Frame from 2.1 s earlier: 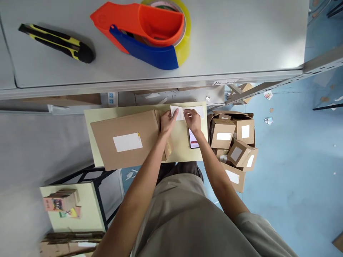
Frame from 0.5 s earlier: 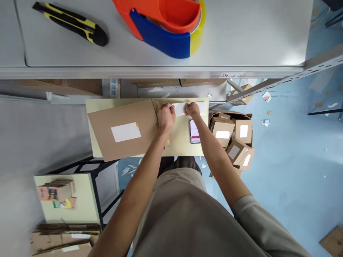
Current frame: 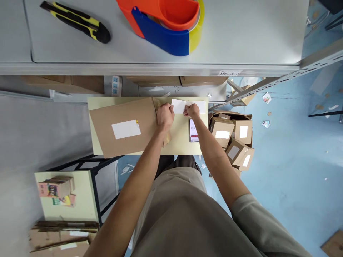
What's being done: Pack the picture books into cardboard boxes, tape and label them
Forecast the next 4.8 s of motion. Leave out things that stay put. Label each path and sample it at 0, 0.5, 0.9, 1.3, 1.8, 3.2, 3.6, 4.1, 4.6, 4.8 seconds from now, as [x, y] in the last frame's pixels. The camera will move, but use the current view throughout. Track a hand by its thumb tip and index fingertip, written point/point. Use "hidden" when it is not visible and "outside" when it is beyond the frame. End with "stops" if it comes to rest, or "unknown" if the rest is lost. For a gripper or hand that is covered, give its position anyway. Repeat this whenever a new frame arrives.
white adhesive label: [178, 106] [171, 104] [155, 129] [140, 140] [106, 147] [13, 162] [15, 177] [22, 156] [36, 156] [51, 150]
left hand: [172, 107]/[174, 109] [161, 104]/[161, 110] [138, 141]/[142, 140] [122, 145]/[130, 141] [77, 154]/[96, 149] outside/[3, 178] [3, 176]/[21, 174] [57, 136]/[61, 137] [34, 127]/[39, 118] [53, 170]/[41, 147]
right hand: [186, 107]/[185, 111] [186, 107]/[185, 110] [174, 110]/[175, 119] [153, 140]/[160, 147] [120, 153]/[130, 153] [37, 157]/[34, 157] [10, 174]/[8, 175] [23, 167]/[33, 170] [33, 161]/[50, 161] [50, 156]/[63, 158]

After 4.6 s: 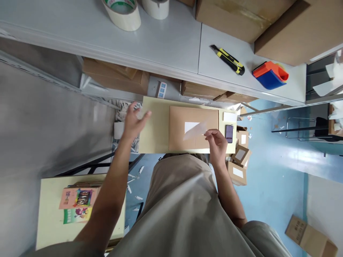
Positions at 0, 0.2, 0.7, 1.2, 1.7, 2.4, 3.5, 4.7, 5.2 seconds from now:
sealed brown cardboard box: [193, 128] [193, 128] [193, 128] [193, 128] [193, 128] [193, 128] [193, 128] [192, 141] [218, 175]
white adhesive label: [195, 131] [202, 128] [203, 130] [199, 132] [195, 130] [195, 128] [194, 128] [212, 129] [254, 171]
left hand: [151, 113]/[141, 106] [194, 144]/[184, 127] [192, 134]/[185, 126] [189, 139]/[185, 128] [184, 128]/[181, 116] [185, 124]/[185, 114] [184, 124]/[186, 115] [174, 151]/[171, 146] unknown
right hand: [208, 132]/[206, 135] [212, 130]/[209, 134] [215, 131]/[212, 133] [213, 132]/[211, 133] [205, 131]/[205, 135] [205, 130]/[204, 133] [184, 126]/[189, 130] [244, 153]/[235, 139] [270, 181]/[261, 170]

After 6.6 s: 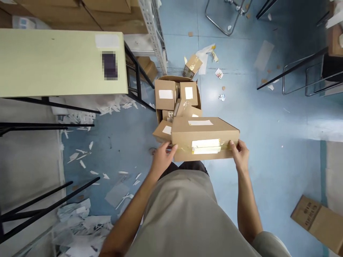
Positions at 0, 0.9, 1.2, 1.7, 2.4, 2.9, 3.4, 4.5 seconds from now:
sealed brown cardboard box: [205, 139] [211, 117] [208, 110] [208, 110] [208, 110] hidden hidden hidden
right hand: [231, 140]/[231, 141] [219, 106]/[223, 97] [204, 119]/[205, 113] [117, 130]/[128, 122] outside/[20, 73] outside outside outside

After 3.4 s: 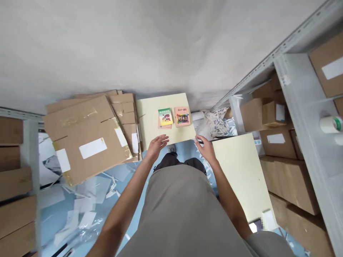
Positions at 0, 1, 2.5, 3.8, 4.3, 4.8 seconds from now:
green and yellow picture book: [166, 116] [164, 119] [273, 173] [276, 184] [277, 185] [277, 182]
right hand: [195, 140]/[194, 136] [164, 132]/[165, 123] [274, 179]/[268, 175] [288, 195]/[277, 186] [288, 196]/[281, 189] [286, 194]/[283, 189]

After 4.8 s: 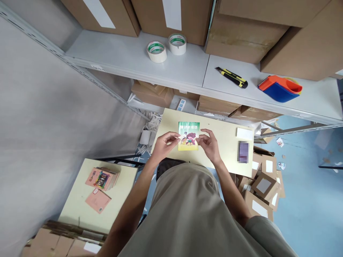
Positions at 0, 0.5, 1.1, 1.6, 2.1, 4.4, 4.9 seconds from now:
green and yellow picture book: [189, 136] [188, 138] [189, 134] [190, 134] [163, 134] hidden [170, 120]
white foam wrapping sheet: hidden hidden hidden hidden hidden [165, 139] [150, 137]
left hand: [180, 140]/[179, 139] [181, 135]/[179, 140] [188, 141]/[192, 133] [187, 140]/[189, 134] [166, 135]/[168, 137] unknown
right hand: [197, 138]/[198, 132] [196, 137]/[196, 142] [188, 137]/[189, 136] [190, 137]/[193, 135] [159, 140]/[159, 142] [173, 137]/[174, 135] [157, 137]/[158, 136]

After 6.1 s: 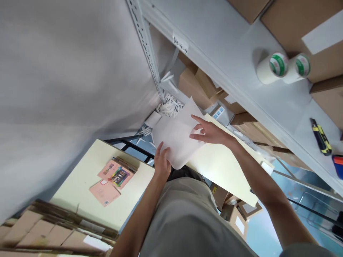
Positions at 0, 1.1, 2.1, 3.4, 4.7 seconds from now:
green and yellow picture book: [209, 129] [209, 129] [209, 129] [228, 135] [233, 168]
white foam wrapping sheet: [178, 136] [227, 172] [220, 161] [225, 165] [220, 160]
left hand: [170, 148]/[164, 141] [198, 161]/[194, 156] [205, 159]/[204, 148] [229, 135]/[224, 135] [232, 167]/[231, 166]
right hand: [190, 137]/[188, 116] [274, 195]/[272, 196] [240, 163]/[238, 160] [219, 146]/[215, 150] [247, 186]/[243, 187]

